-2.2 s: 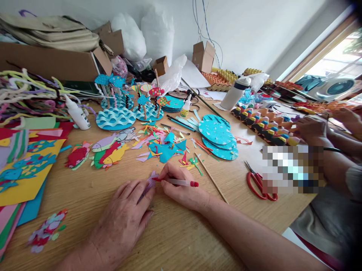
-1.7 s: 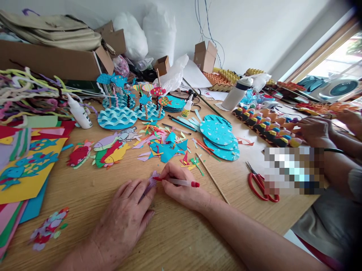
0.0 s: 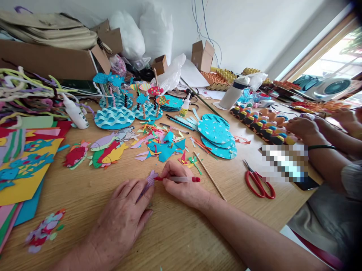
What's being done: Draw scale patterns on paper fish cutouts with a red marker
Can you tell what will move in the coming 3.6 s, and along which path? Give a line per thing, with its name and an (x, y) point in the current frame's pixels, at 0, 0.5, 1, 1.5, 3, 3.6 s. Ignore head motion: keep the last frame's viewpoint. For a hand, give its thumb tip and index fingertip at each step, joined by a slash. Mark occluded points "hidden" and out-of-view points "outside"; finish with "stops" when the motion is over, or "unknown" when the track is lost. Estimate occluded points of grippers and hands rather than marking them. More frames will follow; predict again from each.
red marker pen: (178, 179) (182, 172) (182, 173) (180, 174) (154, 167) (154, 166)
lilac paper fish cutout: (147, 185) (147, 185) (146, 188) (145, 187) (144, 187) (141, 190)
left hand: (146, 203)/(155, 187) (146, 204)/(155, 187) (141, 192)/(149, 178) (130, 199)/(142, 186) (125, 205)/(130, 183) (136, 191)/(136, 192)
right hand: (165, 181)/(163, 180) (169, 175)/(168, 174) (165, 166)/(160, 166) (170, 166)/(159, 156) (157, 176)/(155, 177) (154, 179)/(153, 177)

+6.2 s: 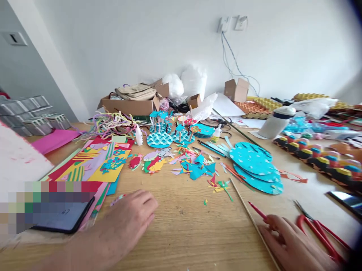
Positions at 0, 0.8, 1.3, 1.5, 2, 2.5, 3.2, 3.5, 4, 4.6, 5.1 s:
red marker pen: hidden (231, 196) (195, 189) (196, 188) (197, 188) (201, 183) (194, 187) (190, 187) (188, 187) (189, 183) (201, 168)
yellow paper fish cutout: (158, 166) (158, 166) (158, 166) (158, 166) (160, 163) (167, 175) (184, 202) (180, 202) (180, 201) (178, 199) (178, 199)
left hand: (146, 211)/(153, 217) (153, 171)/(155, 167) (156, 166)/(154, 162) (157, 167)/(155, 163) (159, 164)/(157, 160) unknown

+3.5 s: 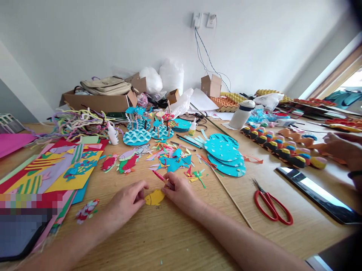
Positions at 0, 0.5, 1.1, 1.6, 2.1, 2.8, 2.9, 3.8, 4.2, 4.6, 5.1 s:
red marker pen: (166, 181) (164, 182) (165, 177) (174, 162) (169, 185) (174, 195) stops
left hand: (142, 201)/(149, 194) (142, 216)/(152, 202) (143, 214)/(153, 201) stops
right hand: (165, 190)/(162, 184) (166, 190)/(161, 183) (167, 188)/(163, 184) (175, 170)/(170, 161) (162, 185)/(157, 177) (162, 195)/(159, 195) (162, 196)/(159, 195) (160, 197)/(156, 197) stops

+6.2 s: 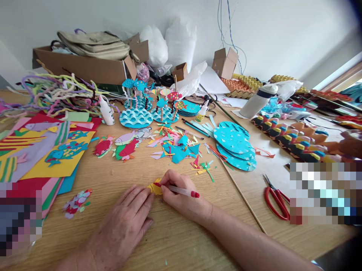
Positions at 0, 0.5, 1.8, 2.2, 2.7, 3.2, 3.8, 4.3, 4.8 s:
red marker pen: (178, 190) (180, 191) (179, 195) (180, 196) (179, 197) stops
right hand: (163, 188)/(159, 187) (165, 191)/(162, 190) (165, 193)/(163, 192) (165, 194)/(165, 193) (164, 196)/(164, 195) (165, 196)/(165, 196) (164, 197)/(163, 196) (165, 196)/(165, 196) (168, 197)/(167, 197)

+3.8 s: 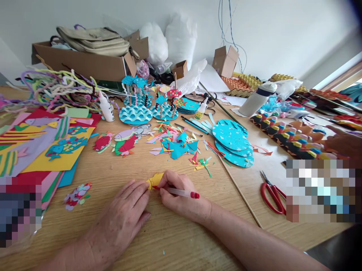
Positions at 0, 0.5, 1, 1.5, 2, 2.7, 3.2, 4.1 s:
red marker pen: (177, 191) (178, 191) (180, 192) (180, 192) (183, 182) (178, 186) (177, 183) (175, 185)
right hand: (162, 191)/(162, 190) (164, 190)/(163, 190) (166, 191)/(166, 190) (167, 193)/(166, 192) (169, 184)/(169, 184) (164, 186)/(163, 187) (164, 184)/(162, 183) (162, 185)/(160, 184)

